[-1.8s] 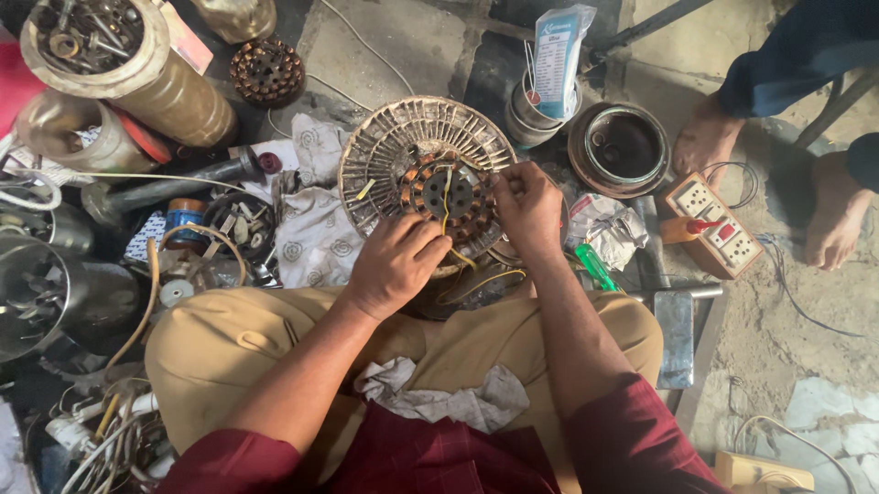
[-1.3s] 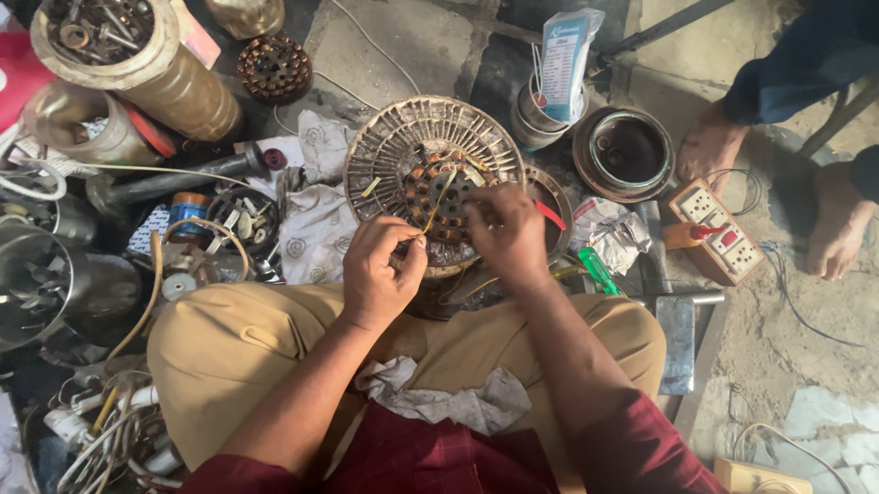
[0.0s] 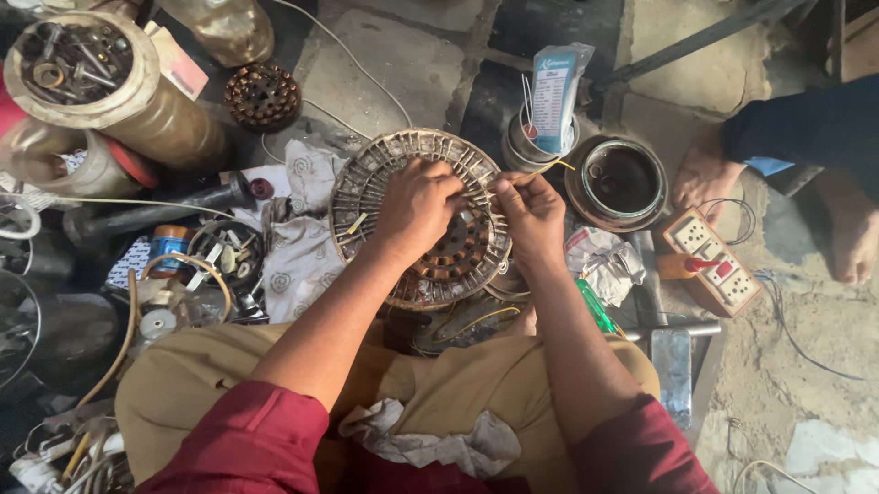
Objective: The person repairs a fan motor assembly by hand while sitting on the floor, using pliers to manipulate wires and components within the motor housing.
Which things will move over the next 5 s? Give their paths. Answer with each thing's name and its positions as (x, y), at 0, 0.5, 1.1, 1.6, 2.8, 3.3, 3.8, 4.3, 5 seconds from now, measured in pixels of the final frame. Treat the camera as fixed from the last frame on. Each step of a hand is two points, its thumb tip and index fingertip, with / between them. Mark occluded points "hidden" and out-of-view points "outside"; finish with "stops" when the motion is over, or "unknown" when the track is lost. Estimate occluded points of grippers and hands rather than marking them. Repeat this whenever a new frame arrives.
short yellow wire: (547, 167) (552, 172) (430, 105) (444, 107) (406, 114) (408, 117) (421, 121) (426, 120) (431, 122)
left hand: (463, 199)/(459, 193) (481, 196)/(479, 190) (453, 158)/(450, 162) (460, 149)/(457, 158) (441, 150)/(438, 155) (442, 156)/(439, 161) (451, 160)/(440, 163) stops
right hand: (502, 184)/(502, 182) (499, 189)/(501, 181) (467, 189)/(469, 178) (460, 189)/(464, 188) (469, 191)/(466, 184) (453, 196)/(460, 191) (466, 191)/(469, 187) (466, 197)/(466, 191) (465, 195)/(468, 195)

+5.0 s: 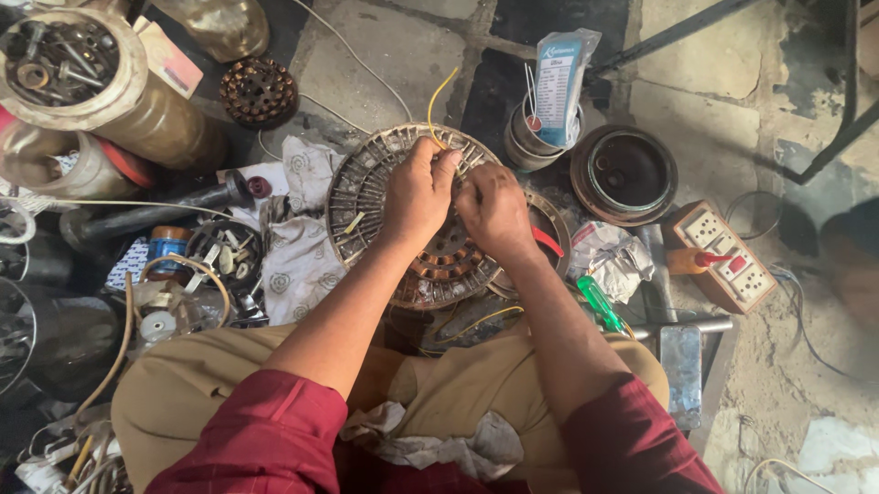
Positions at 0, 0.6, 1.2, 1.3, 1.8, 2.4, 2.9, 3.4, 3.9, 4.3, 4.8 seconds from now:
short yellow wire: (430, 110) (397, 97) (389, 147) (414, 172) (443, 152) (461, 161) (462, 156) (458, 154) (462, 190) (457, 165) (458, 177)
left hand: (457, 152)/(445, 155) (437, 141)/(434, 142) (439, 154)/(428, 155) (441, 161)/(435, 157) (443, 173)/(441, 168) (449, 170)/(444, 172) (435, 169)/(432, 167) (436, 168)/(434, 164) (446, 163)/(450, 163) stops
right hand: (468, 187)/(471, 187) (452, 189)/(455, 181) (454, 185)/(456, 185) (454, 185)/(456, 184) (454, 183)/(458, 184) (453, 183)/(459, 179) (449, 182)/(455, 179) (451, 180)/(456, 178) (458, 185)/(461, 183) stops

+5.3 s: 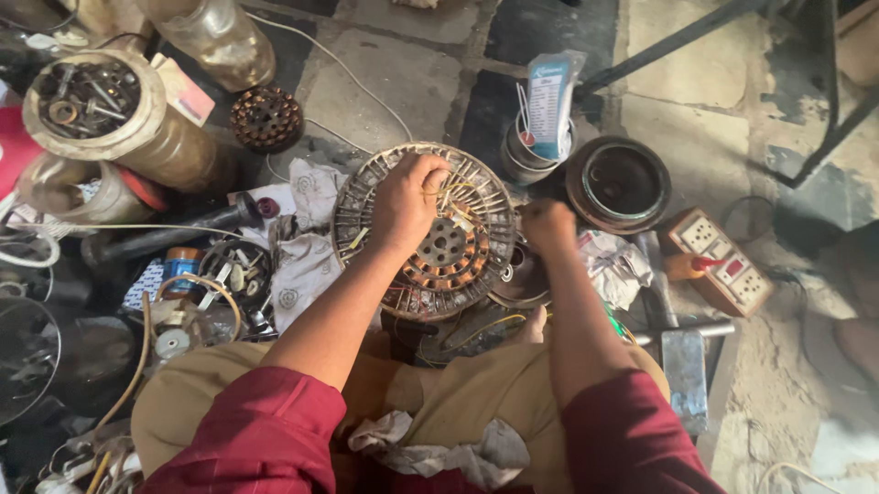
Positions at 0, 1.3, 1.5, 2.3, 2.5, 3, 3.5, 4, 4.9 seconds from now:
short yellow wire: (437, 193) (448, 194) (448, 191) (445, 197) (448, 197) (451, 183) (448, 193) (451, 198) hidden
red-handled pliers: hidden hidden (526, 250) (551, 211) (549, 211) (505, 199) (496, 207) (487, 205) (487, 203)
right hand: (526, 208)/(526, 206) (509, 242)/(537, 224) (523, 233)/(550, 224) (544, 219)/(564, 197) (544, 220)/(563, 195) (509, 207)/(504, 160) (501, 221)/(487, 175) (494, 221)/(478, 175) (494, 220)/(480, 177)

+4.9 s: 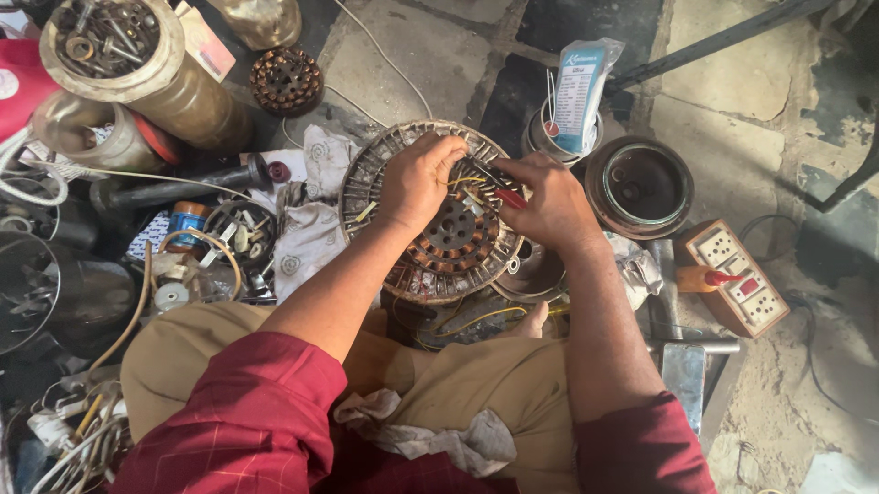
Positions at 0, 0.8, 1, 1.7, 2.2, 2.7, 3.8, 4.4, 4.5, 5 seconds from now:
copper-wound fan stator: (450, 233) (450, 233) (450, 233) (450, 233) (450, 233) (426, 224) (425, 236) (443, 244) (442, 245) (455, 245)
short yellow wire: hidden (418, 154) (359, 210) (299, 202) (373, 285) (138, 191) hidden hidden hidden hidden
red-handled pliers: (501, 189) (559, 198) (544, 205) (526, 245) (508, 286) stops
right hand: (507, 209)/(497, 162) (549, 212)/(570, 186) (538, 222)/(556, 196) (518, 242)/(545, 205) (482, 284)/(477, 259) (404, 250)/(398, 234) (534, 233)/(530, 220) (502, 216)/(510, 213) (500, 208)/(510, 205) (509, 195)/(516, 190)

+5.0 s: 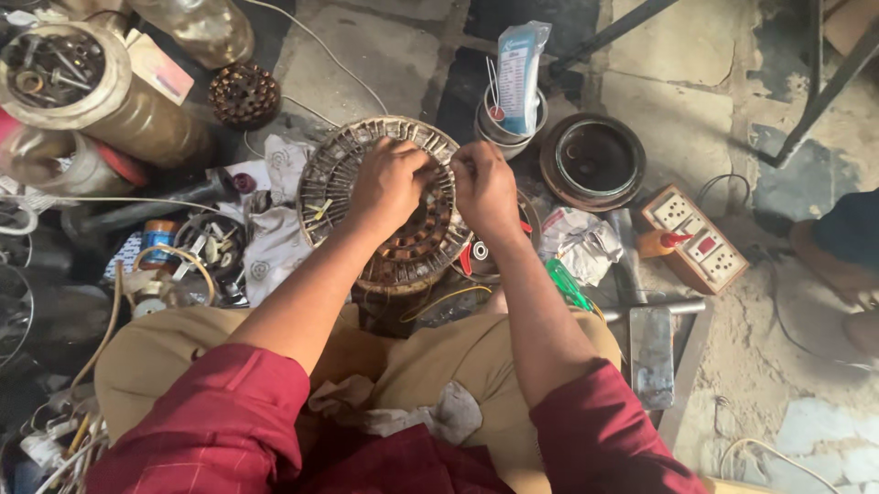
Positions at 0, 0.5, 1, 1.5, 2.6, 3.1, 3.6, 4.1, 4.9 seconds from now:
left hand: (430, 177)/(428, 166) (430, 171)/(429, 166) (430, 170)/(429, 167) (438, 155)/(435, 152) (429, 140)/(428, 141) (422, 136)/(419, 135) (423, 136)/(418, 135) stops
right hand: (458, 165)/(464, 160) (454, 165)/(460, 159) (447, 167)/(449, 160) (464, 157)/(469, 139) (430, 164)/(435, 167) (442, 164)/(445, 164) stops

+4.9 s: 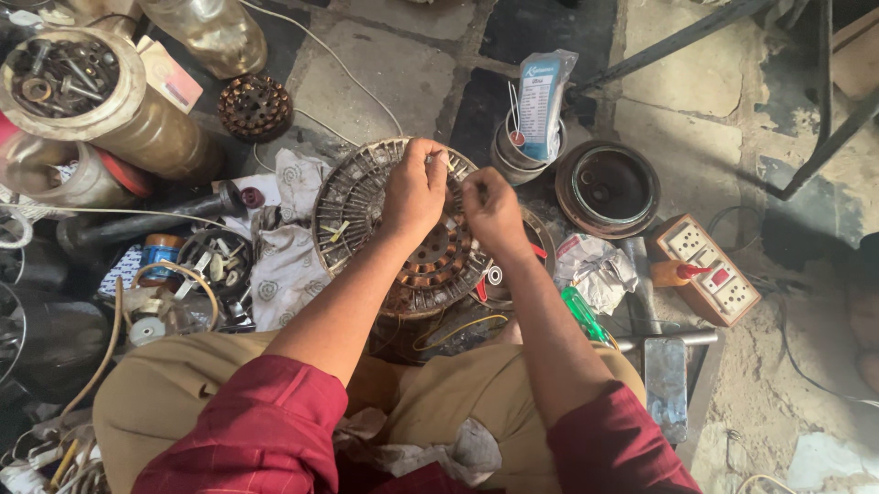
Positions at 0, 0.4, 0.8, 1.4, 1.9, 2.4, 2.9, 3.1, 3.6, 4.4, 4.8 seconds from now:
copper-wound fan stator: (427, 247) (427, 247) (427, 247) (427, 247) (427, 247) (427, 247) (427, 247) (427, 247) (427, 247) (412, 245) (406, 240)
small pale insulation sleeve: (450, 166) (451, 160) (453, 167) (341, 219) hidden hidden hidden (357, 237) stops
left hand: (444, 153)/(438, 149) (444, 150)/(443, 149) (443, 155)/(443, 153) (326, 222)/(319, 216) (423, 234)/(421, 205) (468, 188)/(462, 191) (448, 159)/(440, 157) (498, 421)/(514, 407) (488, 470)/(515, 456) (316, 251)/(318, 241) (320, 258)/(322, 248)
right hand: (467, 188)/(467, 185) (475, 183)/(474, 168) (466, 176)/(466, 179) (443, 208)/(450, 212) (584, 211)/(588, 215) (557, 212)/(560, 209) (564, 209)/(564, 205) (561, 209)/(562, 204) (578, 230)/(582, 221) (437, 227)/(432, 203) (422, 222)/(423, 211)

